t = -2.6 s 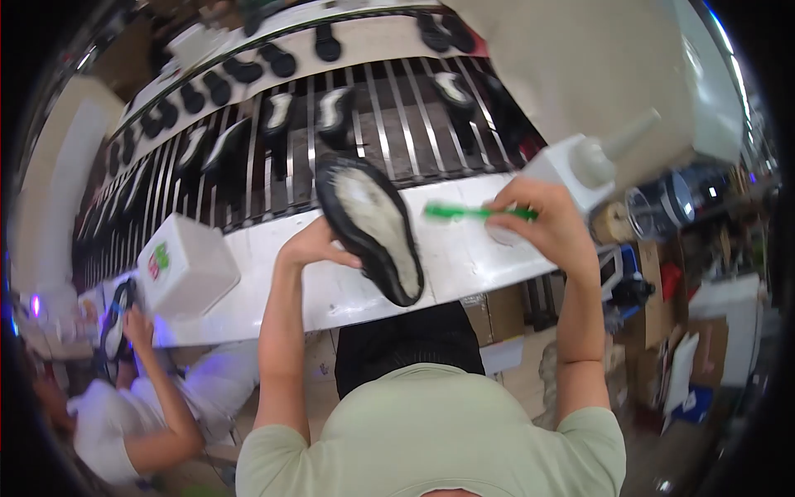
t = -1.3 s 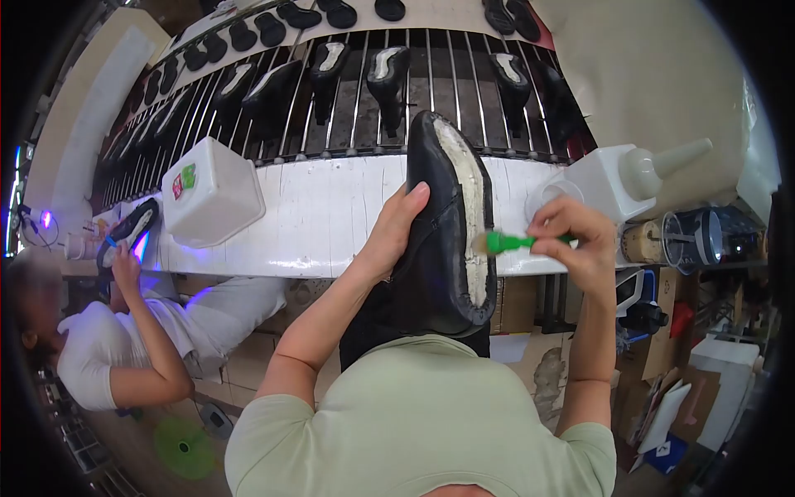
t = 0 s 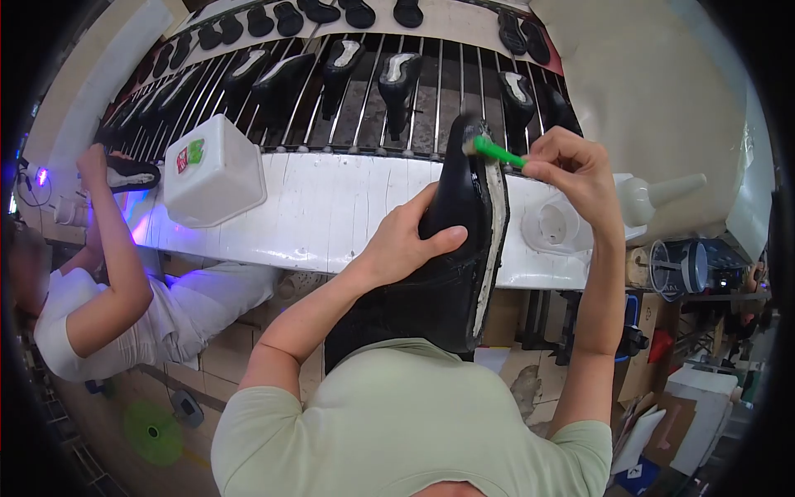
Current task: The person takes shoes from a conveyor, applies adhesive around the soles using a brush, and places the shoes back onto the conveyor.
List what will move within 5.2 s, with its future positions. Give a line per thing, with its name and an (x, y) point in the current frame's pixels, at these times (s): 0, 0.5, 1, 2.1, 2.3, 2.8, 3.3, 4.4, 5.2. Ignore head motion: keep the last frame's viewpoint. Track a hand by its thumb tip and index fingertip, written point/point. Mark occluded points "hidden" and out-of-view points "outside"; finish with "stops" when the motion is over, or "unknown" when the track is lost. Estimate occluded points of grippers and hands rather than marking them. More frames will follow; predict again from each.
green toothbrush: (509, 157) (498, 246) (490, 242) (469, 272) (470, 264) (487, 277) (492, 281) (486, 271) (549, 177)
black boot with white underside: (462, 242) (443, 234) (439, 236) (435, 304) (437, 304) (438, 302) (441, 273) (444, 301) (411, 200)
left hand: (463, 231)/(456, 190) (439, 203)/(442, 186) (432, 189)/(440, 187) (466, 275)/(480, 293) (455, 326)/(477, 323) (473, 285)/(485, 294) (448, 212)/(461, 237) (469, 281)/(478, 298) (391, 204)/(390, 184)
right hand: (527, 168)/(533, 168) (511, 249)/(518, 239) (504, 246)/(512, 239) (481, 273)/(487, 259) (480, 267)/(484, 252) (494, 278)/(500, 265) (499, 286)/(507, 275) (493, 276)/(500, 263) (552, 190)/(545, 191)

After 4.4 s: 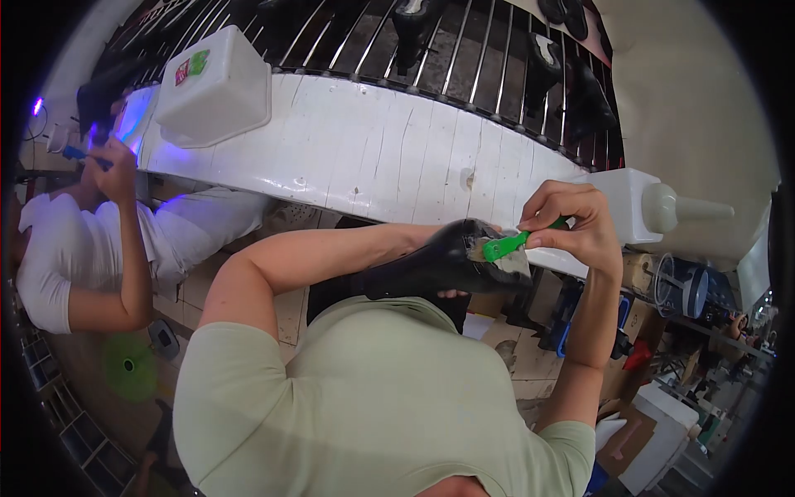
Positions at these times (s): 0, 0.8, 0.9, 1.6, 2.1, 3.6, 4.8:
green toothbrush: (518, 240) (591, 157) (560, 157) (480, 168) (441, 228) (529, 210) (528, 212)
black boot with white underside: (453, 261) (434, 145) (392, 154) (422, 198) (426, 190) (400, 158) (466, 8)
left hand: (486, 246)/(490, 266) (420, 140)/(419, 120) (432, 174)/(413, 130) (420, 205)/(412, 179) (417, 201)/(408, 171) (420, 114)/(411, 98) (484, 2)/outside
right hand: (525, 247)/(535, 234) (593, 171)/(584, 170) (563, 173)/(558, 172) (489, 183)/(489, 185) (449, 238)/(454, 232) (535, 212)/(520, 207) (537, 216)/(521, 207)

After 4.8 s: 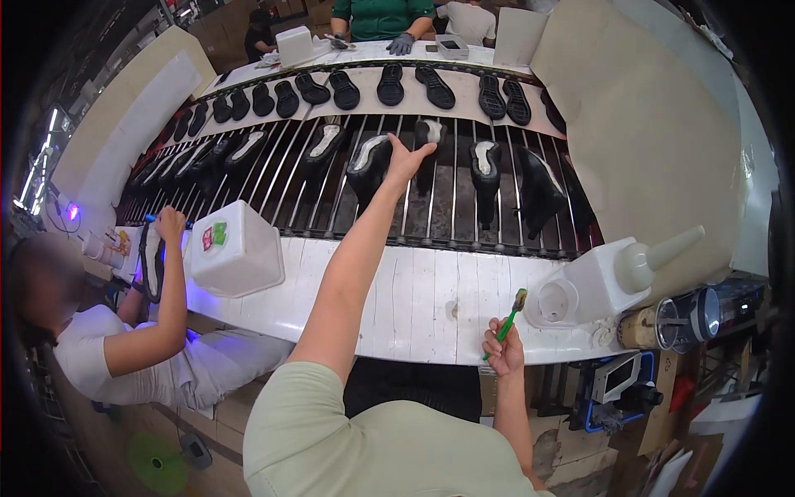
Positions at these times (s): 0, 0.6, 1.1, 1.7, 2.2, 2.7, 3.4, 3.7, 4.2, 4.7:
green toothbrush: (507, 326) (508, 325) (509, 324) (508, 323) (504, 327) (536, 327) (558, 317) (564, 300) (440, 360) (453, 321)
black boot with white underside: (429, 143) (414, 149) stops
black boot with white underside: (540, 190) (540, 190) (540, 190) (540, 190) (543, 200) (519, 159) (397, 319) (407, 330) (422, 334) (426, 336)
left hand: (432, 145)/(395, 135) (302, 161)/(301, 182) (419, 153)/(384, 153) (526, 164)/(514, 156) (552, 178)/(530, 171) (490, 147)/(495, 137) (432, 339)/(416, 294) (435, 344)/(415, 301) (445, 354)/(393, 326) (446, 357)/(403, 333)
right hand: (516, 326)/(499, 324) (514, 324)/(502, 325) (516, 324)/(502, 325) (508, 329)/(498, 329) (514, 338)/(491, 337) (529, 342)/(530, 334) (565, 333)/(569, 329) (565, 320)/(564, 314) (447, 364)/(449, 355) (460, 330)/(464, 329)

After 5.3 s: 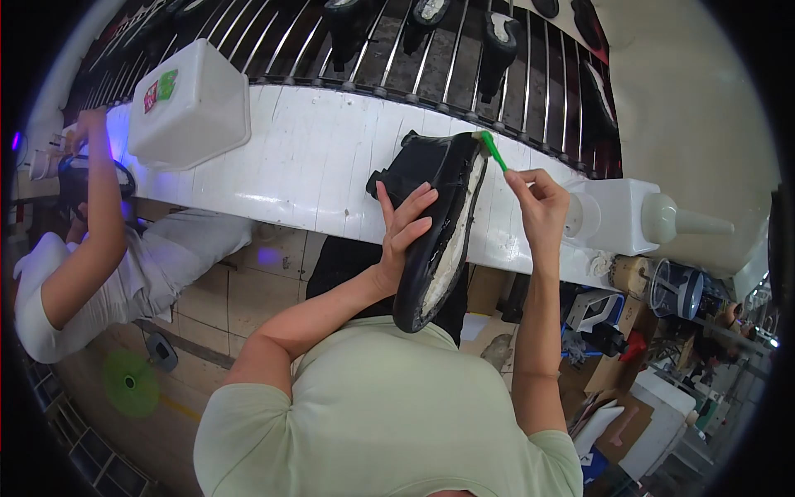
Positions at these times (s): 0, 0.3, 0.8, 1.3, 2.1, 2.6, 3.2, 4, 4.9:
green toothbrush: (499, 159) (484, 221) (460, 293) (498, 301) (551, 156) (525, 215) (580, 236) (581, 284) (636, 147)
black boot with white underside: (439, 224) (436, 224) (436, 221) (453, 241) (485, 165) (464, 134) (412, 184) (501, 231) (523, 241)
left hand: (457, 254)/(426, 221) (448, 242)/(429, 218) (451, 245)/(432, 201) (469, 281)/(488, 210) (450, 195)/(495, 166) (440, 159)/(473, 118) (418, 160)/(450, 168) (506, 186)/(508, 175) (532, 283)/(533, 173)
right hand: (510, 175)/(514, 182) (493, 234)/(497, 235) (470, 299)/(478, 291) (504, 302)/(521, 293) (576, 167)/(588, 165) (538, 219)/(546, 211) (585, 252)/(588, 257) (587, 291)/(598, 279) (645, 173)/(643, 175)

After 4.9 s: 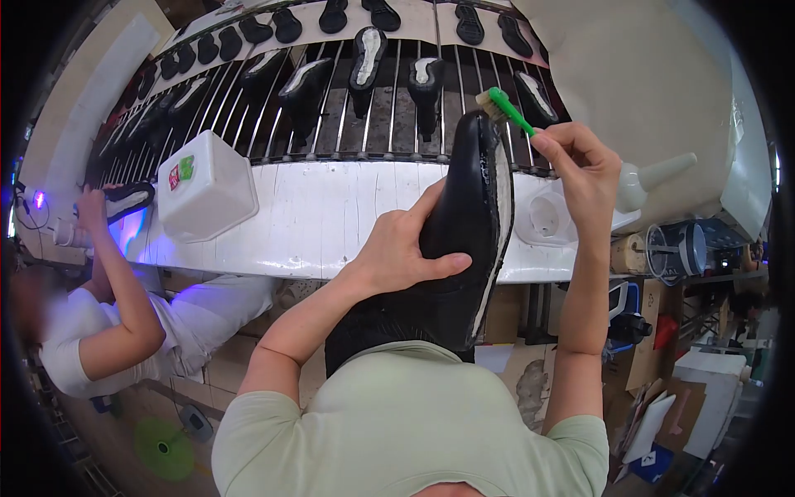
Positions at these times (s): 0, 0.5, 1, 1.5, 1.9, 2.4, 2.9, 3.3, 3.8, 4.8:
green toothbrush: (522, 122) (524, 190) (502, 256) (506, 169) (496, 235) (490, 243) (482, 286) (470, 282) (464, 270) (492, 182)
black boot with white underside: (462, 236) (462, 244) (446, 235) (447, 229) (438, 228) (431, 226) (429, 246) (429, 285) (427, 307) (358, 217)
left hand: (466, 262)/(449, 178) (459, 250)/(455, 184) (441, 218)/(441, 176) (443, 208)/(443, 169) (433, 203)/(435, 174) (422, 190)/(427, 171) (425, 195)/(439, 201) (439, 224)/(458, 245) (456, 304)/(468, 307) (380, 229)/(355, 201)
right hand: (538, 138)/(540, 140) (534, 199)/(541, 189) (516, 259)/(521, 243) (518, 176)/(525, 170) (510, 240)/(513, 227) (502, 246)/(510, 237) (494, 287)/(496, 273) (482, 283)/(485, 270) (473, 274)/(475, 259) (497, 192)/(489, 194)

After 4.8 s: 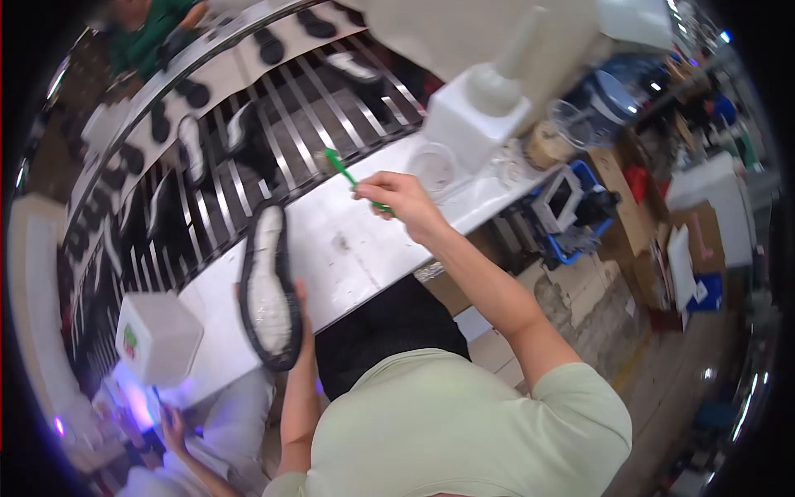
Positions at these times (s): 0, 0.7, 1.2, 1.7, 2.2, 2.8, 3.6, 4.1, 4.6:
green toothbrush: (352, 181) (310, 221) (321, 313) (314, 343) (337, 201) (358, 117) stops
black boot with white underside: (270, 286) (281, 298) (281, 299) (276, 293) (282, 270) (285, 248) (262, 94) stops
left hand: (294, 282)/(261, 273) (312, 295)/(271, 296) (312, 297)/(275, 293) (302, 284)/(259, 287) (275, 255)/(251, 239) (318, 305)/(253, 252) (250, 95)/(249, 108) unknown
right hand: (361, 187)/(358, 193) (324, 228)/(329, 229) (332, 316)/(330, 308) (328, 342)/(322, 335) (348, 209)/(337, 214) (355, 135)/(359, 126) (350, 138)/(353, 127) (349, 132)/(352, 125) (353, 131)/(355, 127)

